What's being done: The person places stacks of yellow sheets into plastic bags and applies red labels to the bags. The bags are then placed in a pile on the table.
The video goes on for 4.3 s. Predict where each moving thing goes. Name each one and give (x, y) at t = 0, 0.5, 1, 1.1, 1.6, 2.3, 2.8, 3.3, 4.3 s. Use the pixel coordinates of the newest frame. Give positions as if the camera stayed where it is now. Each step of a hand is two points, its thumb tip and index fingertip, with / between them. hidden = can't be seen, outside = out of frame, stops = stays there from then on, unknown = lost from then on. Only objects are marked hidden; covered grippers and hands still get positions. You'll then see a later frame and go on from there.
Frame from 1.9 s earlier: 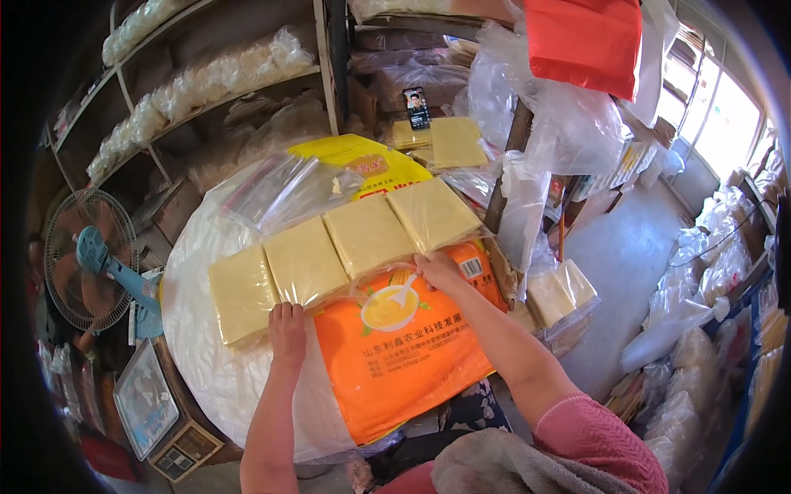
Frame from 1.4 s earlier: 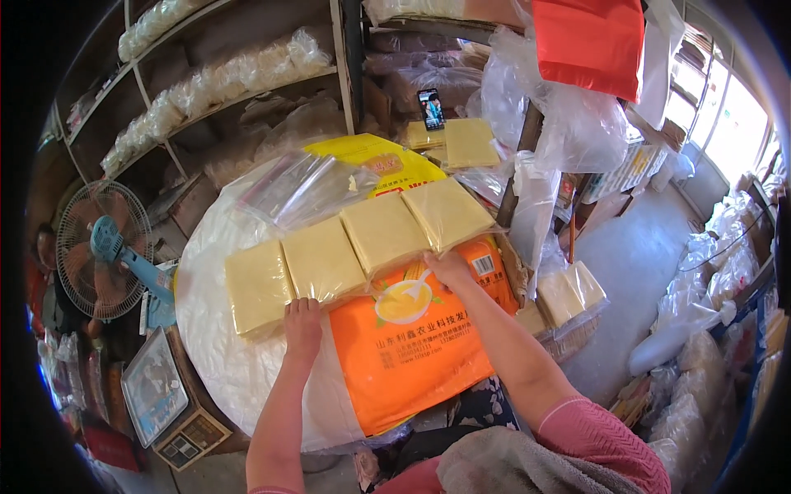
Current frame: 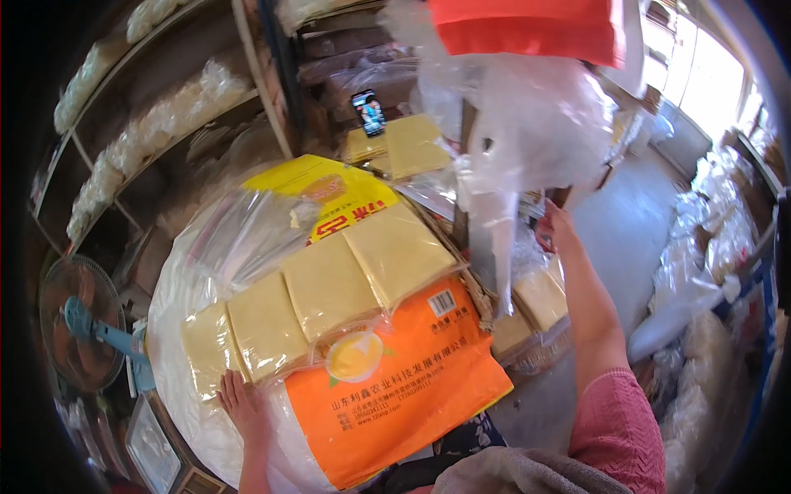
small cardboard label box: hidden hidden (509, 348) (414, 412) (278, 489) (283, 491) outside (279, 493) outside
stack of red labels: hidden hidden hidden hidden hidden hidden (316, 465) (316, 465) (314, 440)
left hand: (254, 393)/(235, 374) (252, 396)/(236, 377) (252, 393)/(232, 374) (254, 403)/(231, 385) (331, 457)/(287, 431) (329, 457)/(334, 439) (315, 477)/(312, 473) (315, 477)/(312, 473) (356, 457)/(292, 431)
right hand: (546, 202)/(546, 211) (548, 207)/(545, 197) (555, 328)/(542, 322) (478, 372)/(469, 367) (328, 443)/(325, 410) (351, 428)/(341, 426) (335, 437)/(342, 430) (338, 426)/(346, 422) (325, 429)/(333, 419)

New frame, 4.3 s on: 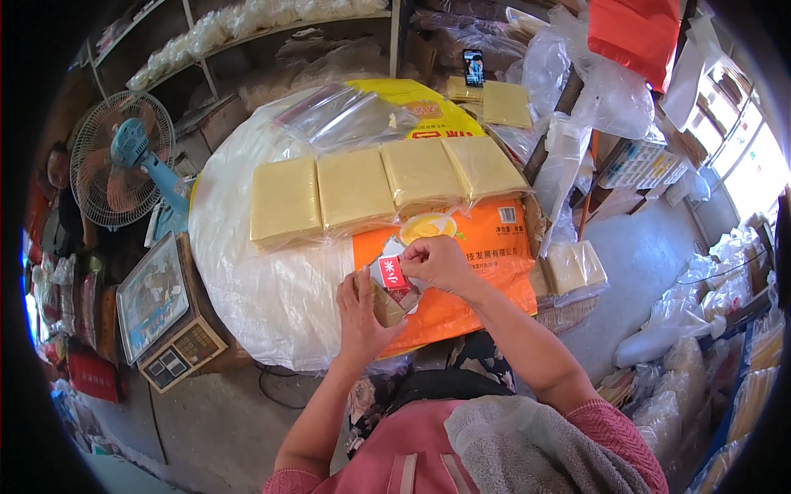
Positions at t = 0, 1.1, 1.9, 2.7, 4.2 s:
small cardboard label box: (389, 294) (202, 247) (212, 251) stops
stack of red labels: (393, 273) (414, 268) (376, 310) (392, 312) (382, 323)
left hand: (404, 321)/(365, 268) (219, 255)/(178, 241) (371, 290)/(384, 286) (395, 301)/(415, 293) (403, 315)/(403, 311)
right hand: (402, 269)/(408, 266) (437, 257)/(432, 259) (412, 332)/(405, 322) (408, 323)/(419, 311) (417, 316)/(415, 302)

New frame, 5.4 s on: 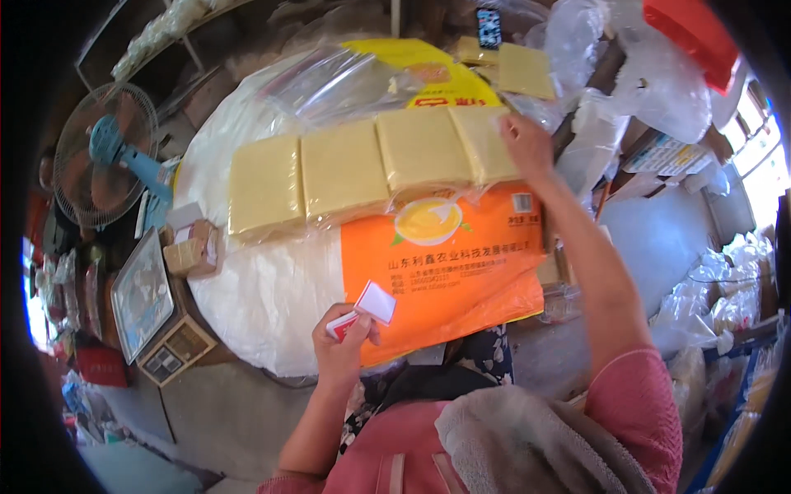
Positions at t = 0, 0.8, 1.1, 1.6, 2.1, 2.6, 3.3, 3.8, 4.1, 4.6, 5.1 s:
stack of red labels: (342, 325) (329, 356) (312, 339) (335, 348) (336, 354) (337, 356) (351, 360) (313, 355) (297, 419) (310, 330) (358, 354)
red label sticker: (499, 126) (494, 146) stops
red label sticker: hidden hidden hidden (340, 358) (360, 344) (366, 346) (359, 357) (397, 248) (430, 119) (416, 148) (416, 148)
white label backing paper: (377, 303) (386, 339) hidden hidden hidden hidden hidden hidden hidden hidden hidden
white label backing paper: hidden hidden hidden hidden hidden hidden hidden (356, 321) (316, 421) (317, 405) (318, 390)
left hand: (364, 315)/(367, 312) (323, 336)/(332, 320) (299, 333)/(308, 311) (334, 340)/(343, 327) (331, 338)/(348, 328) (359, 346)/(364, 346) (369, 352)/(369, 346) (333, 346)/(334, 345) (304, 421)/(298, 416) (321, 320)/(335, 316) (341, 333)/(367, 327)
right hand: (500, 137)/(502, 138) (382, 337)/(382, 329) (354, 436)/(336, 421) (367, 353)/(373, 340) (377, 334)/(375, 319) (382, 331)/(375, 314) (375, 353)/(380, 345) (409, 230)/(404, 236) (428, 129)/(431, 127) (375, 304)/(384, 293) (364, 347)/(374, 334)

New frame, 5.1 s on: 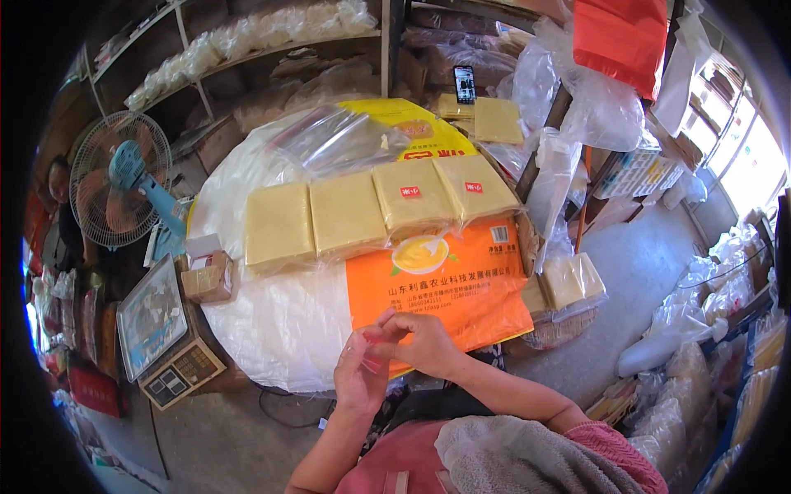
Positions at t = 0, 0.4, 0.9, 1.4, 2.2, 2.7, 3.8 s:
stack of red labels: (370, 353) (362, 355) (356, 348) (354, 350) (337, 356) (292, 441) (344, 358)
red label sticker: hidden (371, 344) (385, 323) (379, 329) (367, 323) hidden (343, 210)
white label backing paper: hidden hidden hidden hidden (357, 328) (298, 429) (295, 408)
left hand: (356, 335)/(377, 330) (352, 338)/(372, 316) (375, 334)/(382, 333) (375, 337)/(376, 339) (354, 343)/(354, 344) (303, 442)/(300, 441) (339, 339)/(361, 325)
right hand: (374, 349)/(382, 339) (380, 339)/(380, 331) (394, 319)/(389, 301) (390, 327)/(389, 312) (374, 315)/(375, 317) (353, 196)/(356, 195) (362, 348)/(363, 345)

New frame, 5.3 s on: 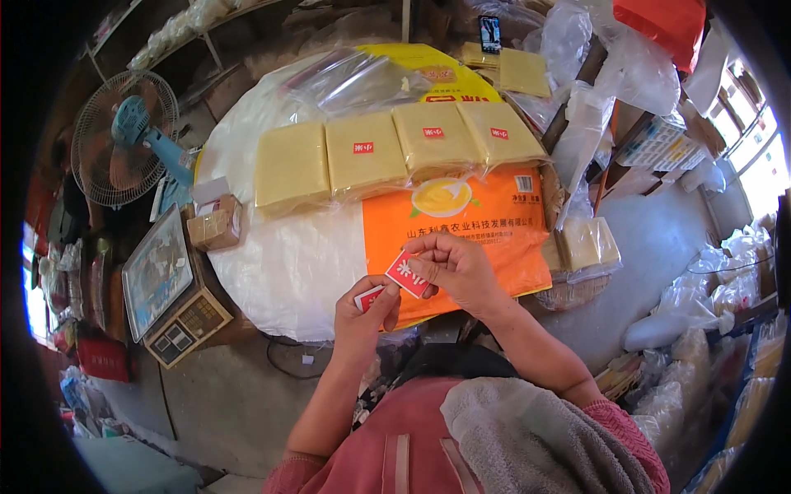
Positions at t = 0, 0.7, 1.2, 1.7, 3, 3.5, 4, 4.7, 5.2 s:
stack of red labels: (370, 299) (368, 301) (371, 308) (337, 310) (365, 294) (416, 266) (445, 250) (450, 252) (462, 243)
red label sticker: (410, 273) (391, 283) (388, 289) (373, 269) (295, 159) stops
white label backing paper: hidden hidden hidden (358, 281) (488, 265) hidden hidden hidden hidden
plastic bag of yellow sheets: (551, 253) (551, 253) (551, 253) (551, 253) (551, 253) (551, 253) (551, 253) (556, 258) (602, 221)
left hand: (391, 284)/(396, 284) (389, 290)/(387, 290) (390, 298)/(386, 292) (352, 296)/(350, 297) (395, 290)/(410, 295) (663, 359)/(664, 346) (448, 238)/(451, 233) (454, 245)/(458, 236) (461, 239)/(463, 233)
right hand: (415, 261)/(408, 252) (402, 283)/(404, 273) (401, 296)/(400, 287) (379, 262)/(376, 265) (486, 262)/(482, 265) (554, 322)/(550, 321) (533, 276)/(531, 287) (573, 264)/(572, 270) (656, 215)/(656, 210)

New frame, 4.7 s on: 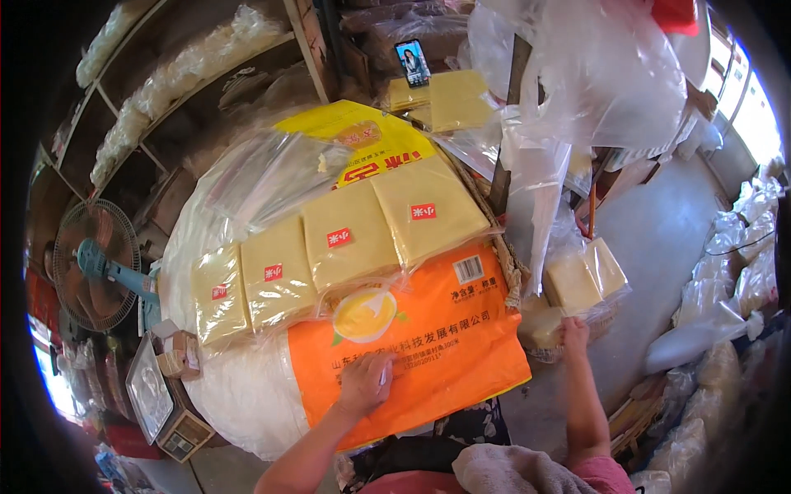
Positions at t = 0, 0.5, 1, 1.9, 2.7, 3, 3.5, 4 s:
stack of red labels: (383, 374) (396, 362) (390, 364) (371, 368) (371, 378) (386, 374) (395, 365) hidden
plastic bag of yellow sheets: (541, 324) (547, 368) (434, 203) stops
plastic bag of yellow sheets: hidden hidden hidden (538, 308) (527, 313) (555, 337) (532, 357) (339, 238)
right hand: (565, 320)/(564, 329) (647, 333)/(650, 319) (455, 234)/(452, 245) (554, 332)/(550, 340) (532, 331)/(528, 339) (575, 335)/(574, 345) (623, 295)/(624, 334) (353, 283)/(346, 292)

